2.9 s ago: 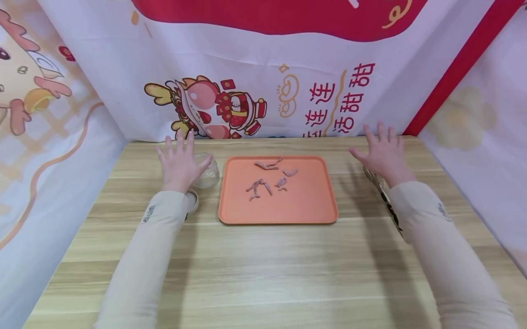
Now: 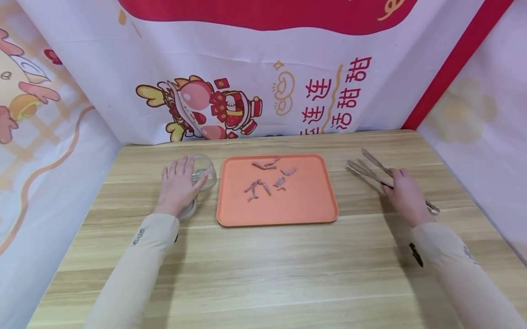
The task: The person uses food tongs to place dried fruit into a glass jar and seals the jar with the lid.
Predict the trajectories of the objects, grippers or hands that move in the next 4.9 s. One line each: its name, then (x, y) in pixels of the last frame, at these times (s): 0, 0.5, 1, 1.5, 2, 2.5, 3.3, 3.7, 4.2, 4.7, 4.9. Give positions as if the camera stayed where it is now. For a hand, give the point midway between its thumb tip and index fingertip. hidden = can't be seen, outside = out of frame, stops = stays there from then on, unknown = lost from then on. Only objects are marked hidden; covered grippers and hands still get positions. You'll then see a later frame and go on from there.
metal food tongs: (385, 179) (367, 165) (340, 168) (326, 168) (324, 166) (321, 166) (321, 170) (319, 165) (311, 156) (291, 155) (280, 154)
short dried fruit strip: (288, 173) (288, 173) (288, 173) (288, 173) (288, 173) (285, 171) (284, 169) (282, 164) (273, 155) (251, 151) (240, 150)
right hand: (382, 179) (364, 167) (336, 171) (324, 173) (320, 172) (316, 172) (314, 173) (313, 168) (305, 160) (285, 156) (275, 156)

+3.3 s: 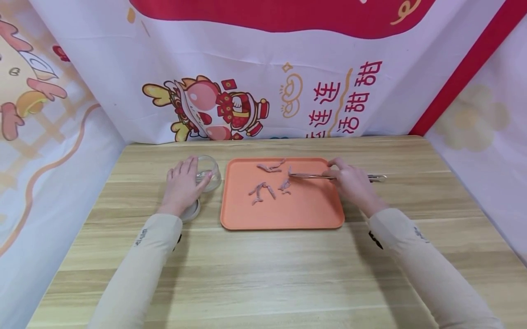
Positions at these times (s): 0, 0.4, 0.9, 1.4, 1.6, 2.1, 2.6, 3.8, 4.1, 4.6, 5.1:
metal food tongs: (332, 177) (331, 173) (324, 164) (303, 162) (292, 161) (270, 162) (254, 163) (245, 165) (247, 162) (276, 156) (300, 160)
short dried fruit strip: (290, 172) (288, 167) (279, 158) (257, 153) (246, 153) (227, 156) (211, 159) hidden hidden hidden hidden
right hand: (320, 177) (319, 173) (312, 165) (292, 159) (282, 160) (262, 161) (245, 163) (236, 165) (240, 163) (266, 156) (289, 160)

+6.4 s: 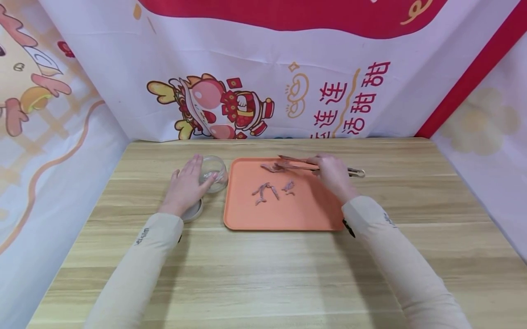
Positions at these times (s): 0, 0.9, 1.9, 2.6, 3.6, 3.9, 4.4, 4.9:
metal food tongs: (315, 166) (316, 167) (315, 167) (315, 159) (285, 155) (273, 158) (260, 161) (254, 162)
dried fruit strip: (280, 165) (279, 165) (278, 164) (274, 150) (239, 149) (227, 154) (216, 162) (214, 166)
right hand: (305, 167) (307, 168) (307, 167) (306, 158) (276, 154) (264, 157) (254, 162) (252, 162)

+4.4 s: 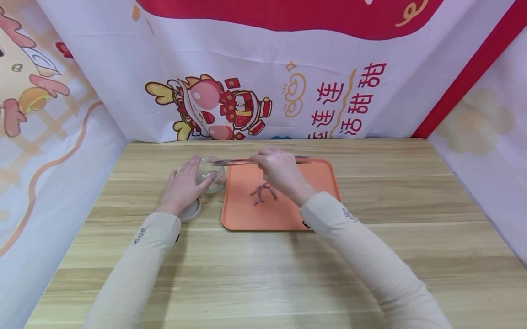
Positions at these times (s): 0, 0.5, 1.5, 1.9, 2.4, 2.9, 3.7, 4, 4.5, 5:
metal food tongs: (258, 161) (252, 162) (249, 162) (247, 162) (250, 161) (269, 155) (298, 159) (303, 165) (305, 170) (304, 171)
right hand: (251, 162) (250, 162) (244, 164) (240, 163) (246, 160) (257, 154) (289, 159) (293, 164) (295, 170) (293, 172)

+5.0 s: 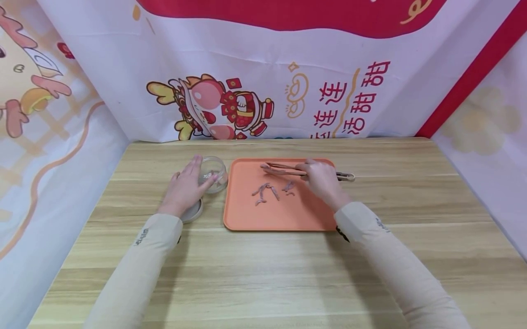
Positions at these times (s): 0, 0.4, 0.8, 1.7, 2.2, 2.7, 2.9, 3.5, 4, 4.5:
metal food tongs: (306, 172) (306, 173) (306, 172) (308, 163) (300, 155) (283, 149) (276, 150) (260, 154) (254, 160) (252, 163)
bent dried fruit strip: (269, 170) (267, 169) (266, 169) (264, 156) (256, 149) (236, 145) (229, 148) (213, 158) (211, 166) (209, 171)
right hand: (295, 172) (294, 173) (295, 172) (297, 162) (291, 154) (277, 149) (271, 149) (256, 153) (250, 160) (245, 166)

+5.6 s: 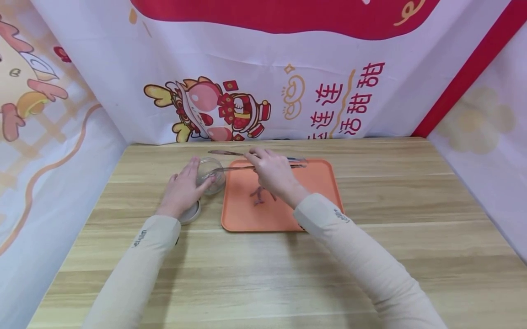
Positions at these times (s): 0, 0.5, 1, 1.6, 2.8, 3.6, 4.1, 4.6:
metal food tongs: (253, 162) (272, 159) (296, 168) (317, 180) (326, 184) (322, 184) (318, 186) (316, 186)
right hand: (245, 160) (260, 158) (286, 167) (304, 179) (315, 184) (310, 185) (308, 185) (306, 187)

